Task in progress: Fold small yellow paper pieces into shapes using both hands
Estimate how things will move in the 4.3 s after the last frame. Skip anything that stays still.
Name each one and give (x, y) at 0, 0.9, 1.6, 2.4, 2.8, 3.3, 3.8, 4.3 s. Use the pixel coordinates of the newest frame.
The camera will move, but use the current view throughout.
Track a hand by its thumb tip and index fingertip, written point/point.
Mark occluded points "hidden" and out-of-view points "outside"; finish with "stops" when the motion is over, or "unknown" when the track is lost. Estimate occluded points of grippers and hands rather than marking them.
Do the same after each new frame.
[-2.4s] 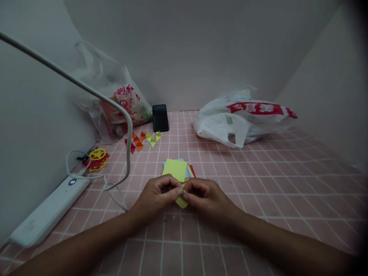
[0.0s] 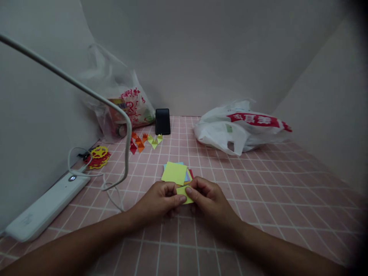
small folded yellow paper: (184, 195) (181, 189) (180, 193) (182, 192) (181, 188) stops
left hand: (189, 197)/(177, 203) (186, 191)/(176, 198) (184, 189)/(179, 194) (182, 187)/(176, 194) (181, 186)/(175, 192) (179, 183)/(175, 196) (180, 183)/(178, 193) (180, 182)/(179, 189)

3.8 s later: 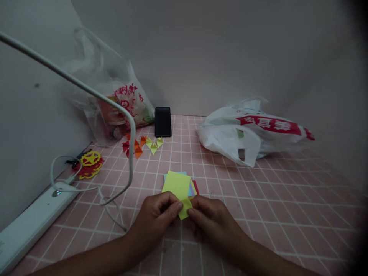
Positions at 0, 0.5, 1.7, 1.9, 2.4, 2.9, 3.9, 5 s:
small folded yellow paper: (185, 208) (184, 209) (182, 207) (183, 206) (182, 206) (181, 206) (181, 203) (179, 200)
left hand: (184, 204)/(181, 215) (184, 202)/(182, 210) (182, 205)/(180, 198) (182, 205)/(181, 197) (181, 204)/(181, 197) (181, 202)/(179, 195) (180, 201)/(178, 194) (179, 197)/(176, 191)
right hand: (185, 208)/(194, 223) (187, 208)/(192, 222) (190, 207)/(188, 206) (191, 207)/(188, 204) (190, 208)/(186, 202) (191, 206)/(185, 205) (191, 206)/(183, 199) (192, 207)/(182, 193)

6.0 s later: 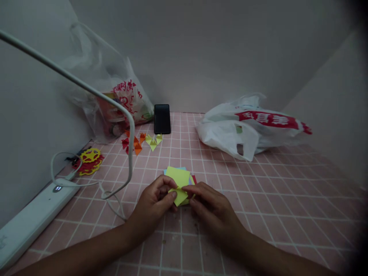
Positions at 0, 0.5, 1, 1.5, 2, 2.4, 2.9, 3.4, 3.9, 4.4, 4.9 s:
small folded yellow paper: (179, 196) (180, 198) (182, 200) (184, 196) (183, 198) (183, 201) (185, 204) stops
left hand: (179, 192)/(175, 190) (179, 194)/(178, 192) (182, 194)/(182, 196) (184, 200)/(184, 194) (184, 200)/(183, 198) (186, 204)/(186, 202) (185, 203)/(184, 206) (186, 204)/(184, 209) (185, 204)/(183, 209) (183, 205)/(182, 206) (182, 203)/(183, 206)
right hand: (192, 201)/(182, 191) (190, 201)/(184, 198) (185, 207)/(184, 203) (188, 198)/(188, 200) (188, 204)/(187, 196) (189, 203)/(188, 209) (189, 202)/(190, 207) (189, 203)/(192, 209) (188, 204)/(189, 201) (190, 203)/(192, 208) (193, 202)/(194, 210)

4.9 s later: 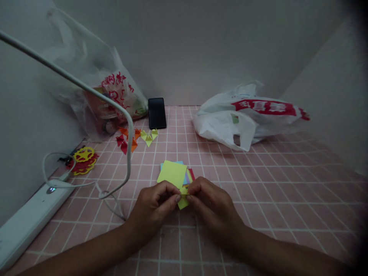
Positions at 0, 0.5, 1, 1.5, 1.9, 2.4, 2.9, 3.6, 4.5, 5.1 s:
left hand: (179, 197)/(180, 200) (177, 195)/(179, 199) (177, 192)/(176, 198) (182, 201)/(182, 203) (180, 197)/(179, 202) (181, 201)/(180, 206) (182, 200)/(181, 202) (180, 203)/(185, 193) (176, 195)/(175, 192) (181, 199)/(182, 189)
right hand: (189, 196)/(190, 203) (186, 195)/(186, 202) (190, 193)/(190, 203) (187, 196)/(189, 206) (191, 196)/(189, 207) (194, 191)/(192, 205) (188, 194)/(187, 204) (187, 190)/(191, 199) (186, 200)/(184, 194) (184, 191)/(190, 193)

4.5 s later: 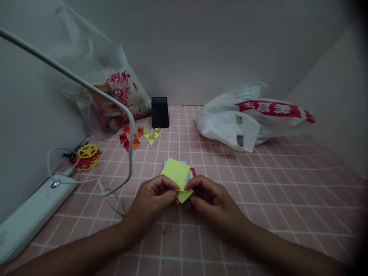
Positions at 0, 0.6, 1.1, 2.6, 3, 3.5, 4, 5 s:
left hand: (179, 193)/(178, 190) (184, 197)/(185, 187) (179, 192)/(181, 190) (182, 192)/(182, 196) (182, 190)/(182, 194) (183, 192)/(182, 196) (183, 193)/(184, 197) (180, 192)/(175, 198)
right hand: (188, 198)/(187, 192) (187, 189)/(193, 191) (191, 198)/(187, 189) (193, 190)/(190, 195) (190, 193)/(188, 197) (190, 192)/(191, 198) (190, 194)/(188, 199) (192, 189)/(196, 207)

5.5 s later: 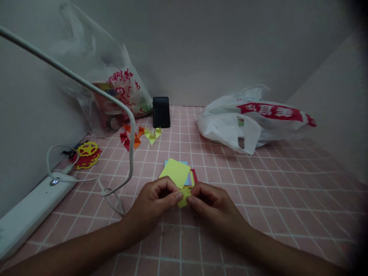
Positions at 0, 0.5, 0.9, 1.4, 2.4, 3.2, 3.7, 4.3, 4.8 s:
left hand: (183, 194)/(178, 201) (184, 198)/(181, 205) (184, 199)/(179, 209) (182, 191)/(183, 199) (185, 195)/(179, 202) (182, 190)/(176, 194) (184, 196)/(180, 197) (181, 188)/(175, 186) (180, 188)/(178, 182)
right hand: (187, 197)/(195, 208) (186, 200)/(194, 212) (188, 200)/(200, 212) (189, 194)/(195, 204) (189, 193)/(193, 203) (185, 195)/(191, 205) (181, 203)/(189, 206) (190, 185)/(189, 200) (190, 190)/(189, 187)

